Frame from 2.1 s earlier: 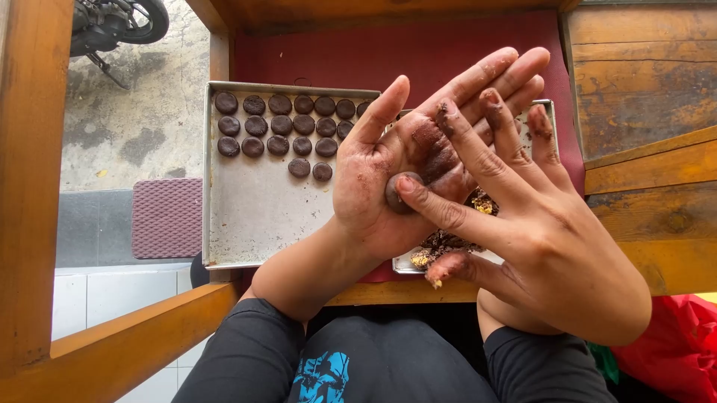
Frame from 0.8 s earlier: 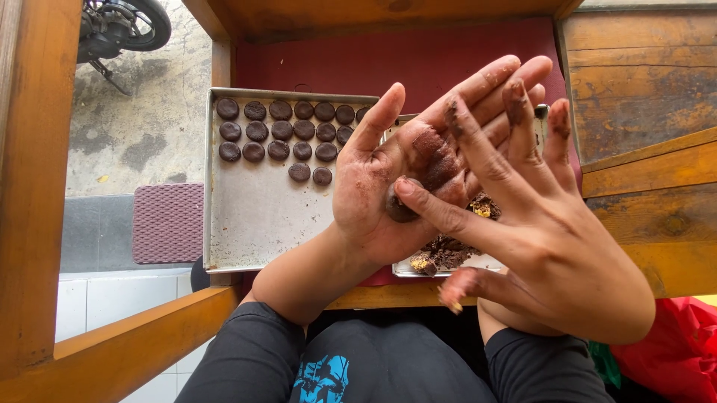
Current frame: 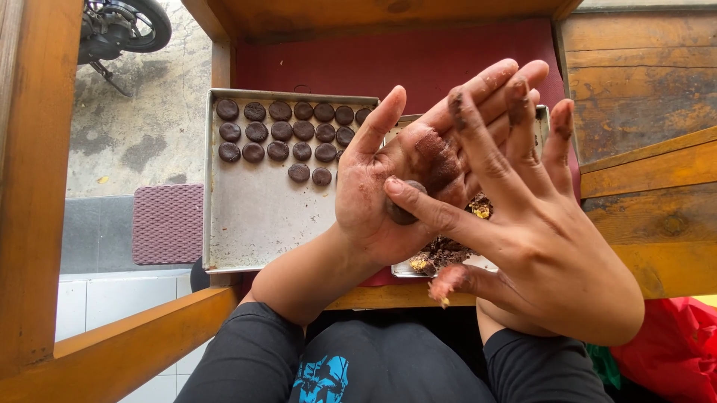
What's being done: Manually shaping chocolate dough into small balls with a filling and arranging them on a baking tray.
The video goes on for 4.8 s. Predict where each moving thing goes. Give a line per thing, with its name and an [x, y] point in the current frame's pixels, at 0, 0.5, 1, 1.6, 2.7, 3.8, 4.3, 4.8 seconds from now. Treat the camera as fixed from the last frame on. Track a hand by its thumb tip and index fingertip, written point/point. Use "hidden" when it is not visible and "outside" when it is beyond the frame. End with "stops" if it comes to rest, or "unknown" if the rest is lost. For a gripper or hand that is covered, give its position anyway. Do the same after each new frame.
round chocolate dough disc: [404, 203] hidden hidden [382, 207] [397, 209] [388, 216] hidden hidden
left hand: [404, 89]/[513, 67] [405, 90]/[511, 71] [407, 91]/[512, 76] [407, 91]/[499, 49] [390, 88]/[505, 57] [376, 87]/[500, 41] [396, 95]/[476, 31] [368, 80]/[471, 29]
right hand: [425, 294]/[392, 189] [439, 217]/[413, 168] [432, 215]/[436, 211] [424, 276]/[393, 190] [438, 322]/[392, 217] [434, 309]/[392, 195] [444, 310]/[409, 174] [444, 261]/[439, 144]

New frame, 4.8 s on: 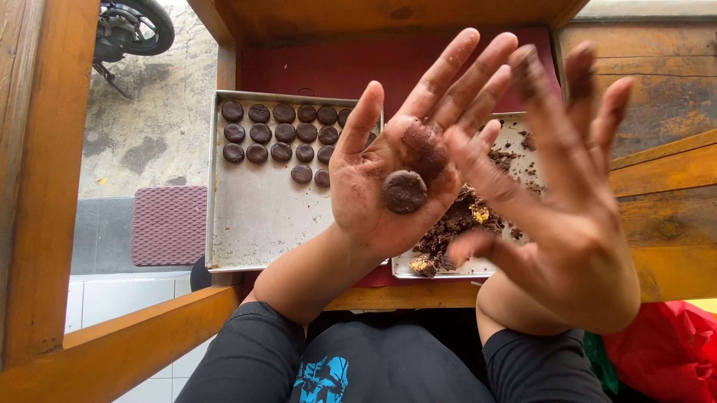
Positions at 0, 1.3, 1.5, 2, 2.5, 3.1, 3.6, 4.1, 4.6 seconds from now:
round chocolate dough disc: [404, 191] [280, 172] [281, 177] stops
chocolate dough lump with yellow filling: [423, 268] [423, 268] [423, 268] [423, 268] [423, 268] [425, 266] [492, 197] [442, 196] [421, 188]
left hand: [377, 82]/[475, 35] [93, 334]/[128, 205] [121, 323]/[150, 200] [342, 291]/[357, 176] [438, 258]/[462, 171] [430, 255]/[455, 169] [474, 136]/[501, 78] [431, 97]/[476, 82] [426, 85]/[482, 67]
right hand: [448, 256]/[444, 144] [282, 173]/[279, 163] [305, 161]/[289, 171] [464, 151]/[444, 132] [464, 168]/[468, 143] [420, 271]/[422, 258] [487, 207]/[496, 156] [435, 161]/[424, 171] [434, 159]/[435, 155]

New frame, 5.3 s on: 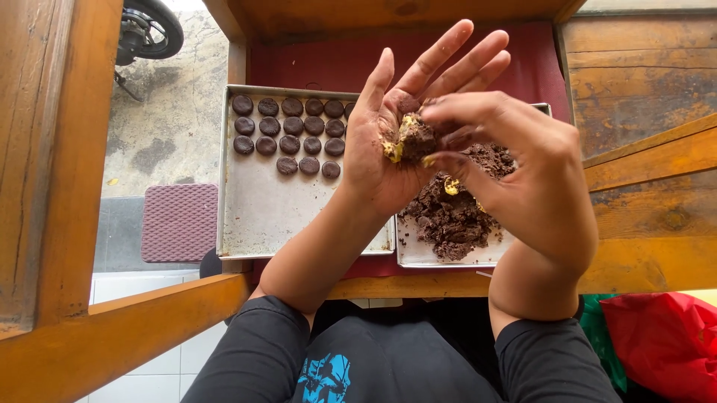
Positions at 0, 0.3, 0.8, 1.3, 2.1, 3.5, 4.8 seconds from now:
chocolate dough lump with yellow filling: [414, 134] [441, 133] [448, 131] [410, 123] [376, 107] [415, 132] hidden
left hand: [390, 48]/[470, 27] [390, 56]/[467, 26] [389, 60]/[460, 22] [354, 75]/[394, 54] [314, 82]/[346, 56] [381, 74]/[426, 42] [436, 113]/[477, 90]
right hand: [435, 149]/[427, 119] [427, 149]/[429, 126] [454, 126]/[445, 107] [446, 172]/[396, 124] [424, 171]/[406, 85] [507, 170]/[510, 108] [537, 114]/outside

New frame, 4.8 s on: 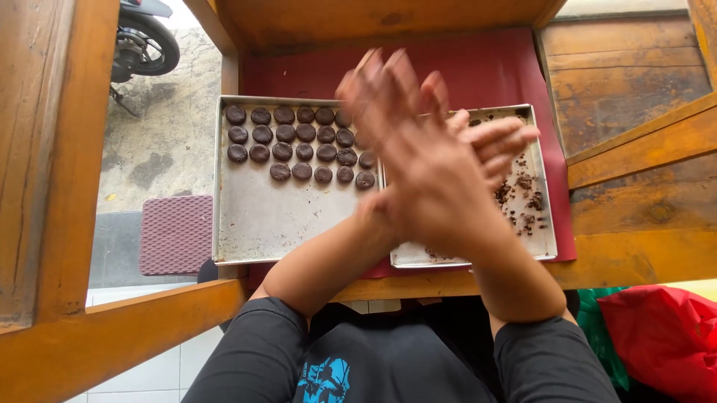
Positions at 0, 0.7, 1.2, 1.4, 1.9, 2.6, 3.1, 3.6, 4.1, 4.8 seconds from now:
chocolate dough lump with yellow filling: hidden hidden [442, 163] [432, 157] [424, 160] [424, 158] [428, 150] [420, 141] [412, 130] [411, 126]
left hand: [421, 117]/[457, 94] [466, 134]/[488, 134] [437, 109]/[458, 114] [424, 94]/[482, 82] [423, 98]/[483, 86] [409, 91]/[466, 70] [429, 88]/[470, 77] [406, 74]/[441, 63] [382, 58]/[445, 42] [389, 54]/[444, 36]
right hand: [508, 114]/[499, 9] [429, 175]/[380, 97] [444, 135]/[418, 90] [453, 173]/[413, 137] [437, 148]/[413, 150] [438, 148]/[419, 133] [445, 141]/[434, 132] [489, 130]/[477, 112] [453, 160]/[447, 140] [509, 199]/[486, 149]

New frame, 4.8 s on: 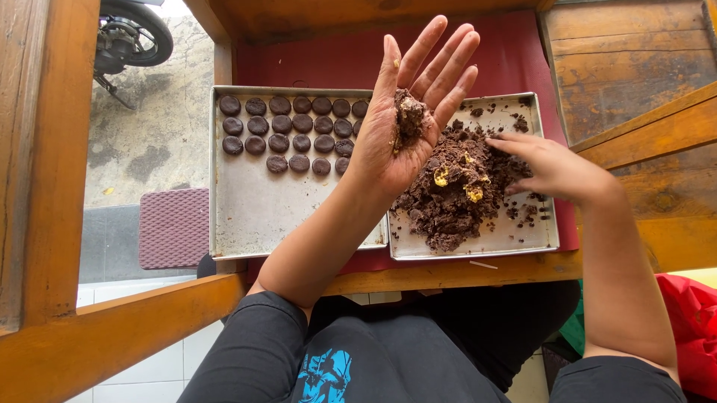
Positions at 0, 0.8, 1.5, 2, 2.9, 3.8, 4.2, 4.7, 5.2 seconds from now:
chocolate dough lump with yellow filling: [410, 118] [452, 141] [457, 153] [454, 146] [455, 148] [506, 139] [488, 112] [494, 135] [484, 116]
left hand: [387, 40]/[444, 21] [443, 80]/[476, 71] [437, 100]/[469, 92] [420, 103]/[460, 79] [430, 99]/[462, 69] [436, 79]/[491, 64] [452, 98]/[489, 79] [419, 126]/[448, 115] [409, 147]/[433, 132]
right hand: [510, 191]/[487, 140] [502, 159]/[498, 128] [471, 166]/[446, 123] [459, 148]/[453, 125] [450, 167]/[456, 142] [515, 122]/[514, 112] [495, 91]/[487, 91] [507, 97]/[495, 136] [499, 100]/[472, 90]

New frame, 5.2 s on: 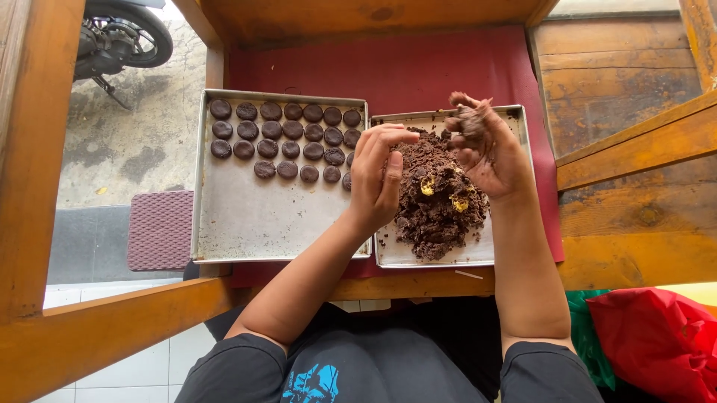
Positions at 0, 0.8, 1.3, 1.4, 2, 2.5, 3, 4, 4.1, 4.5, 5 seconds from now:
chocolate dough lump with yellow filling: [472, 124] [460, 131] [475, 152] [472, 155] [489, 145] [477, 131] [470, 130] [479, 135] [487, 147] [452, 131] [483, 145]
left hand: [394, 154]/[419, 140] [396, 154]/[421, 142] [380, 141]/[404, 134] [379, 139]/[404, 131] [374, 136]/[399, 130] stops
right hand: [486, 109]/[460, 99] [488, 108]/[456, 115] [485, 109]/[472, 150] [471, 112]/[472, 156] [506, 105]/[487, 131] [499, 106]/[476, 116] [508, 106]/[473, 129] [493, 119]/[479, 120] [504, 114]/[486, 141] [474, 120]/[449, 113] [498, 112]/[482, 143]

